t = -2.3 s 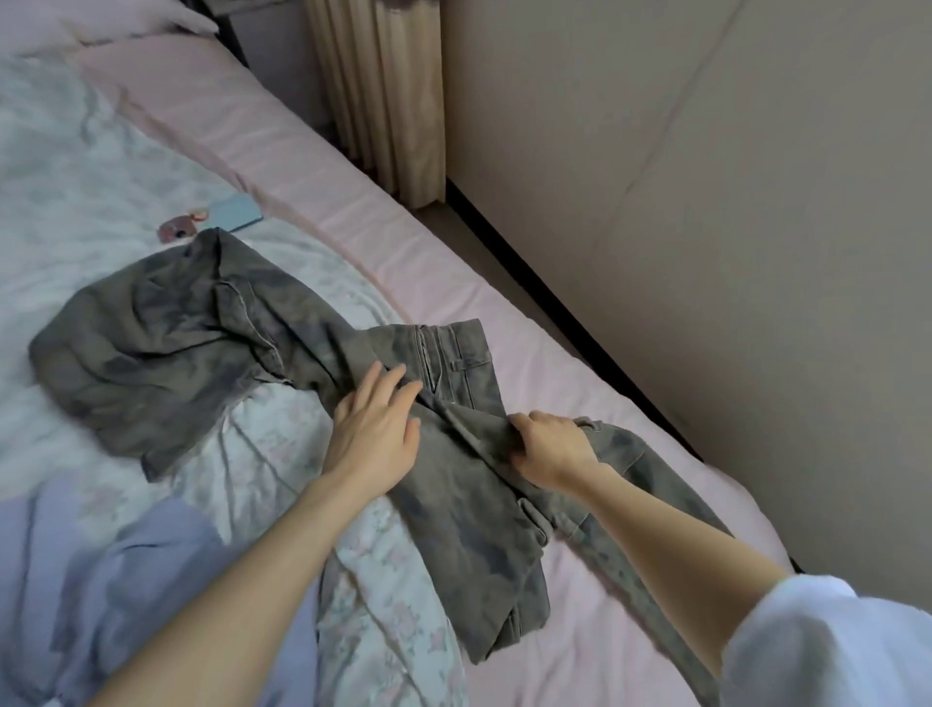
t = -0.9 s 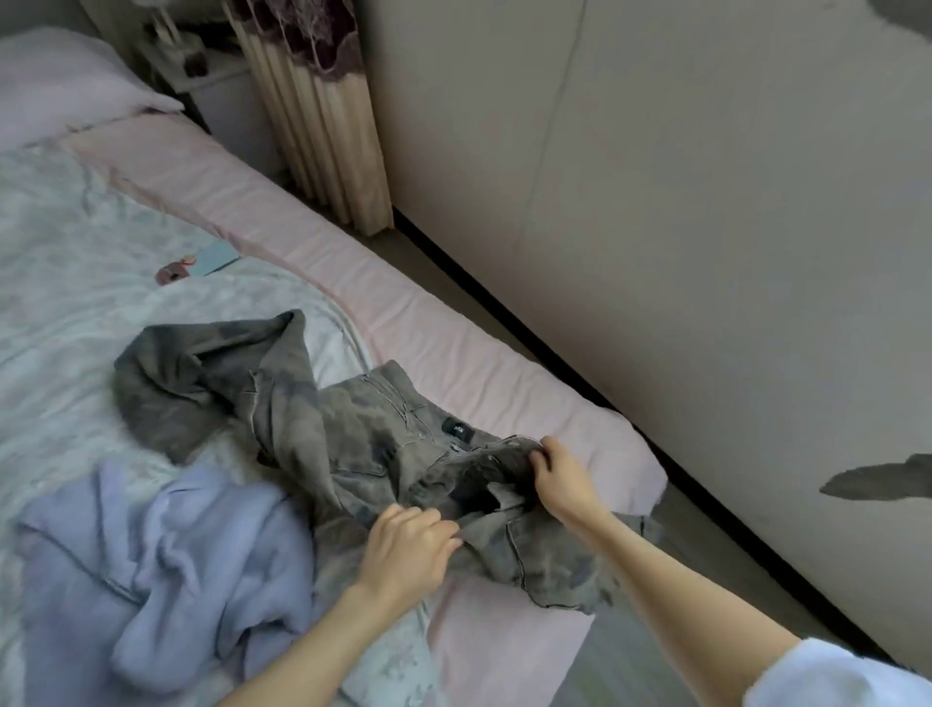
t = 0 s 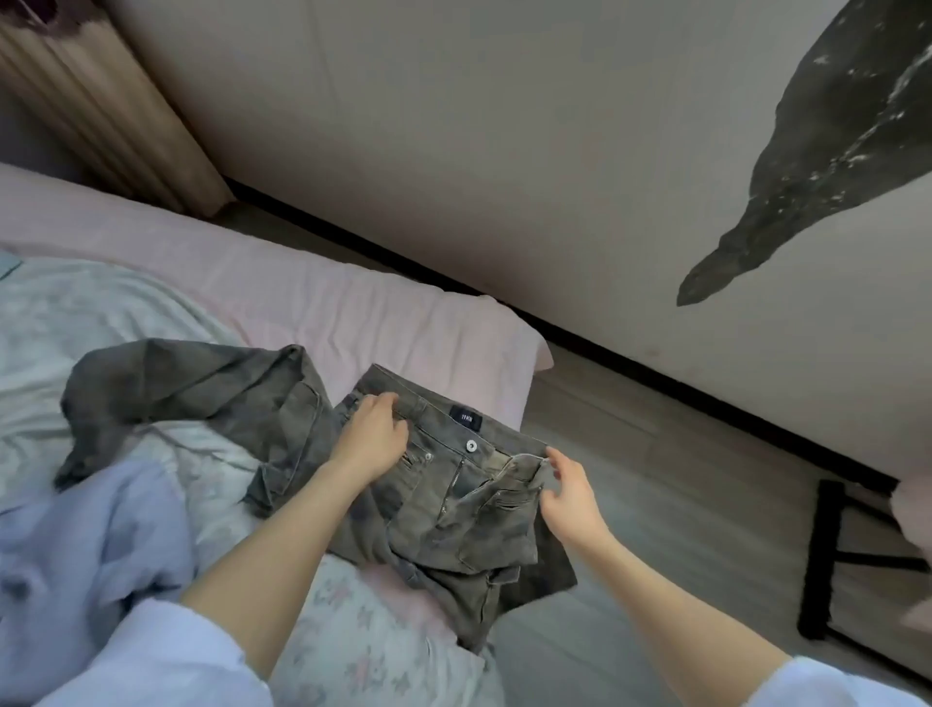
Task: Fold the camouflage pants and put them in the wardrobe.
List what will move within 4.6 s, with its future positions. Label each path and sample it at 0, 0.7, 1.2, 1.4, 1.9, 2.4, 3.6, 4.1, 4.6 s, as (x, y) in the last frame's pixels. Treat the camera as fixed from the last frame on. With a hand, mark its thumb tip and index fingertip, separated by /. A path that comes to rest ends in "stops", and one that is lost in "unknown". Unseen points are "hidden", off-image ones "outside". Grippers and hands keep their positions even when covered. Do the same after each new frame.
camouflage pants: (400, 488) (376, 494) outside hidden hidden hidden hidden hidden hidden
left hand: (401, 417)/(391, 390) (424, 393)/(404, 399) outside unknown
right hand: (551, 489)/(547, 448) (501, 474)/(500, 470) (776, 675)/(736, 569) unknown

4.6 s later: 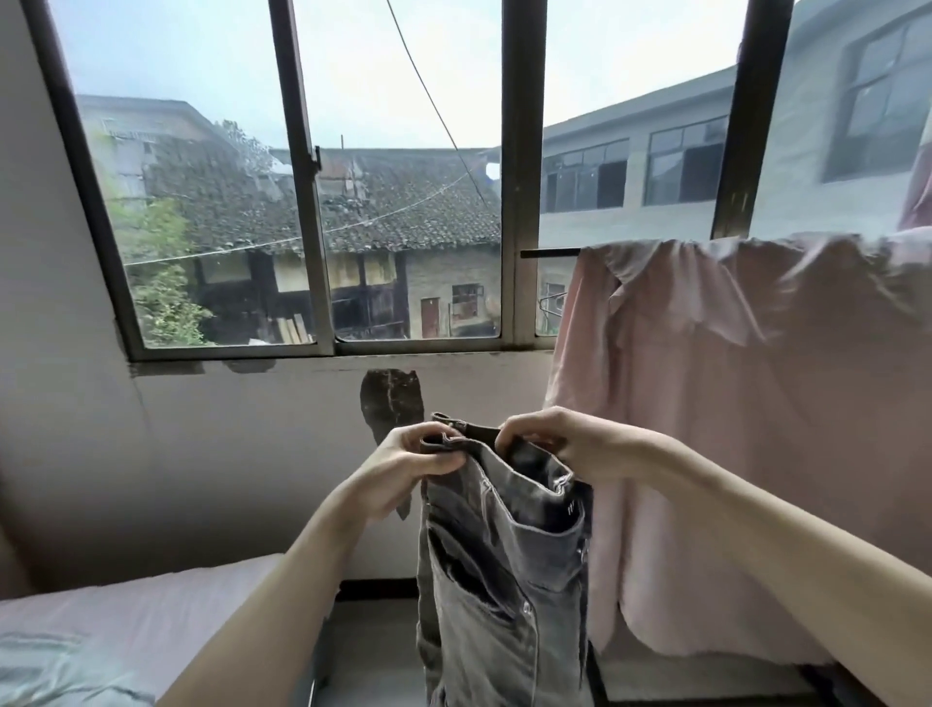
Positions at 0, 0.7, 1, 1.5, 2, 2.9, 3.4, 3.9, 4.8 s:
camouflage pants: (502, 598) (465, 607) (426, 588) (422, 598) (430, 637) (355, 667) (383, 638) (65, 648) outside
left hand: (470, 467)/(470, 447) (446, 428)/(444, 414) (326, 375)/(343, 380) (344, 417)/(343, 420) (367, 481)/(369, 495) (320, 459)/(323, 491) (369, 450)/(347, 476) outside unknown
right hand: (528, 459)/(494, 460) (493, 460)/(486, 440) (499, 378)/(473, 366) (467, 416)/(429, 414) (465, 450)/(433, 452) (389, 470)/(365, 454) (406, 437)/(401, 400) outside outside

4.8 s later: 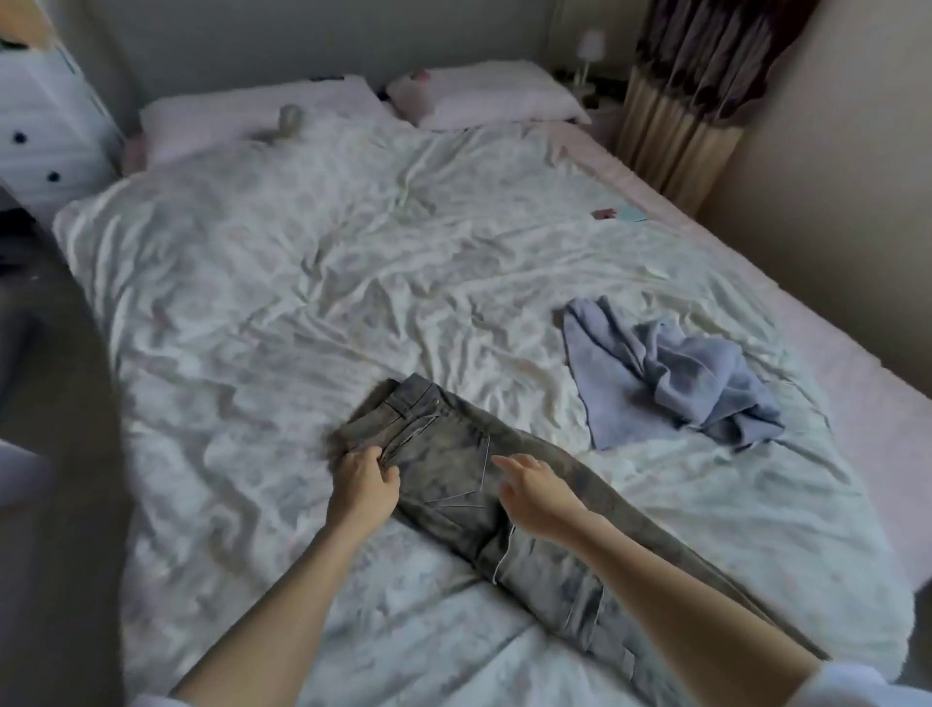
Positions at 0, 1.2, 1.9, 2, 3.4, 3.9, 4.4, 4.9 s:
camouflage pants: (546, 554) (571, 530) (609, 556) (612, 561) (625, 576) (645, 582) (655, 578) (632, 544)
left hand: (391, 462)/(377, 448) (378, 452)/(377, 451) (566, 610)/(582, 579) (553, 564)/(559, 536) (529, 497)/(494, 470) (561, 529)/(545, 506) (553, 506)/(556, 461) (486, 427)/(496, 382)
right hand: (504, 478)/(491, 451) (461, 535)/(455, 499) (628, 545)/(627, 528) (635, 552)/(632, 536) (581, 567)/(593, 537) (604, 561)/(609, 545) (613, 523)/(608, 512) (563, 446)/(528, 446)

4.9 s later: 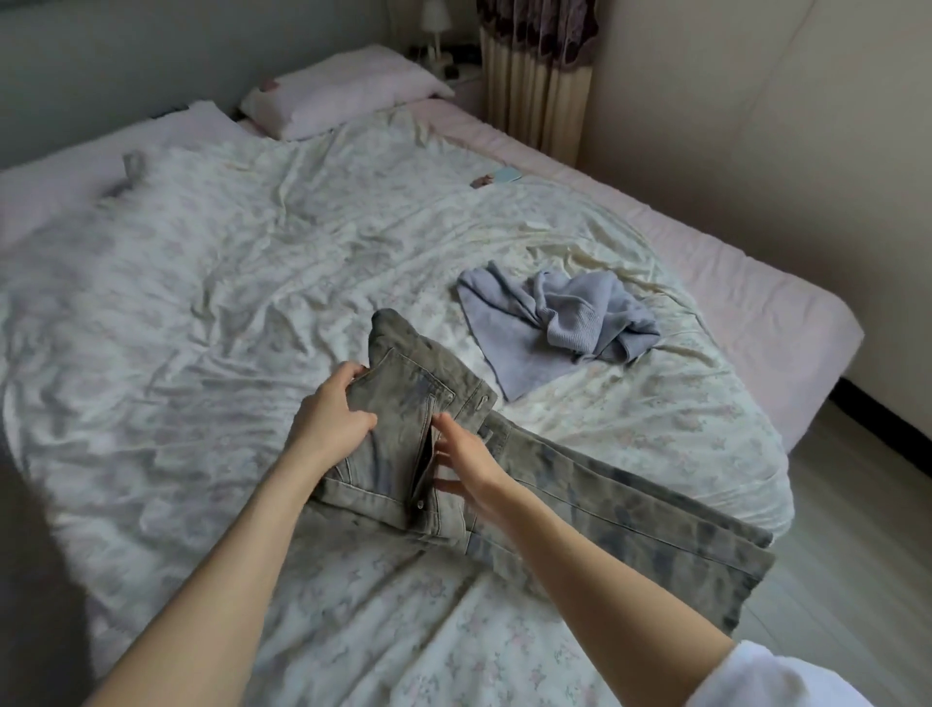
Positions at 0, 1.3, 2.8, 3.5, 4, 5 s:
camouflage pants: (517, 474) (596, 530) (590, 508) (535, 514) (536, 530) (525, 529)
left hand: (368, 415)/(369, 373) (544, 540)/(518, 489) (523, 499)/(507, 469) (537, 528)/(540, 509) (533, 557)/(487, 492) (505, 553)/(436, 561)
right hand: (439, 411)/(416, 420) (571, 508)/(562, 468) (591, 503)/(610, 500) (562, 473)/(566, 486) (592, 572)/(598, 576) (529, 487)/(513, 437)

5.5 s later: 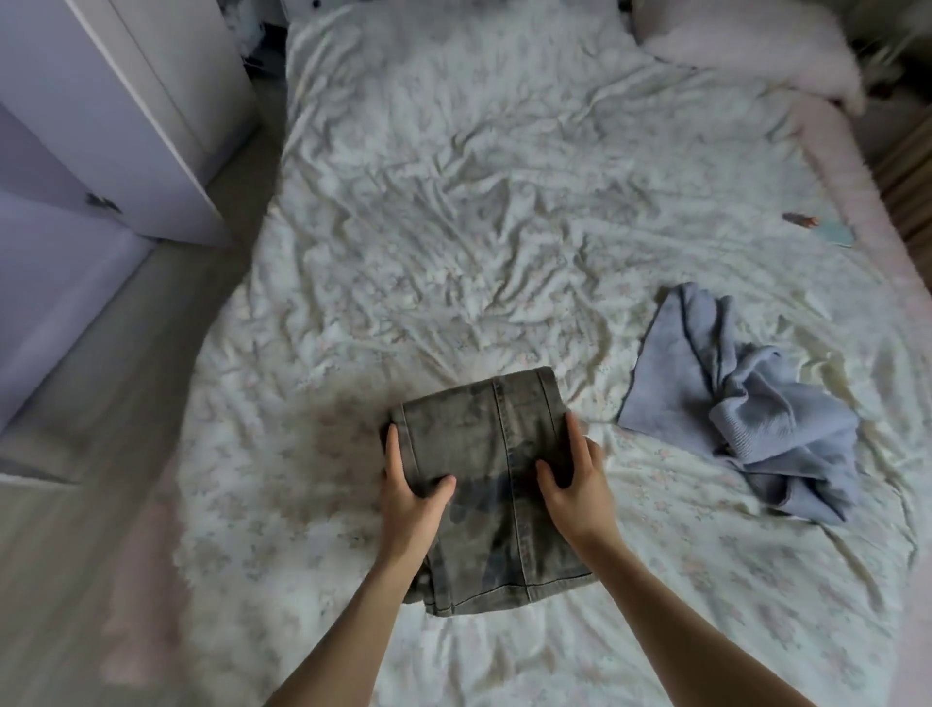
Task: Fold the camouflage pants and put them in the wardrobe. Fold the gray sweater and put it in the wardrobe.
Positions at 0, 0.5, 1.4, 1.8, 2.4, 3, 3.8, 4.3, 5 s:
camouflage pants: (488, 488) outside hidden hidden hidden hidden hidden hidden hidden
left hand: (451, 471)/(394, 421) outside unknown
right hand: (539, 461)/(572, 407) outside unknown

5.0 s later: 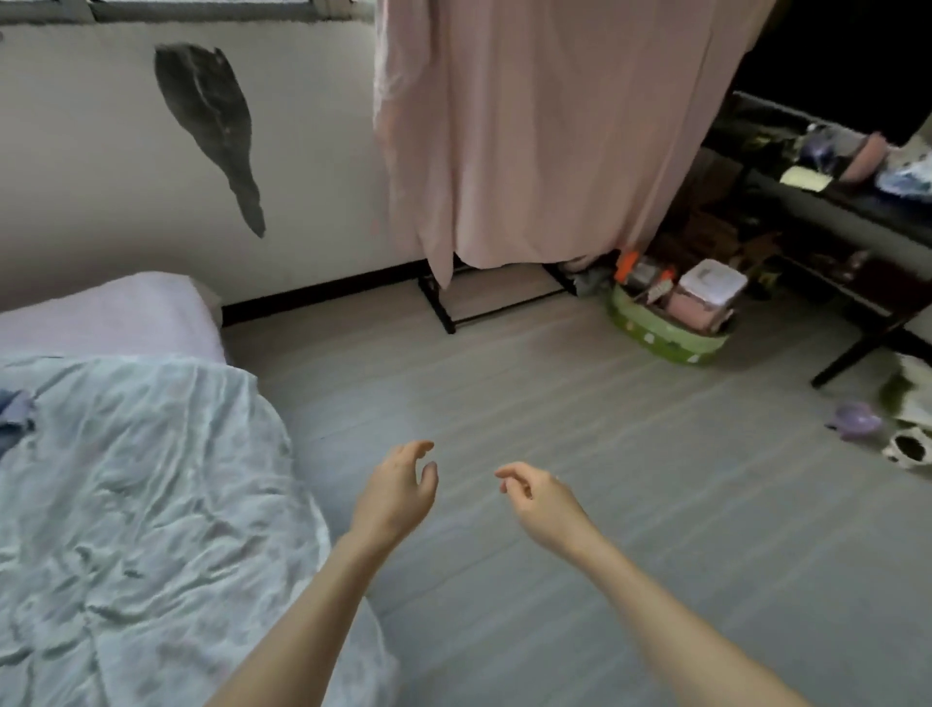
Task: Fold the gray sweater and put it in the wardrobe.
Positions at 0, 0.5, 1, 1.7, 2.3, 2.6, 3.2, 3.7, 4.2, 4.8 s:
gray-lavender sweater: (13, 417) (13, 417) (13, 417) outside outside outside (27, 494) (54, 511) outside outside
left hand: (429, 461)/(429, 440) (248, 369)/(241, 357) (52, 322)/(45, 320) outside outside outside outside (94, 481)/(54, 546) outside outside
right hand: (508, 483)/(493, 478) (353, 343)/(336, 350) (150, 280)/(134, 290) outside outside outside outside (89, 444)/(106, 439) outside outside

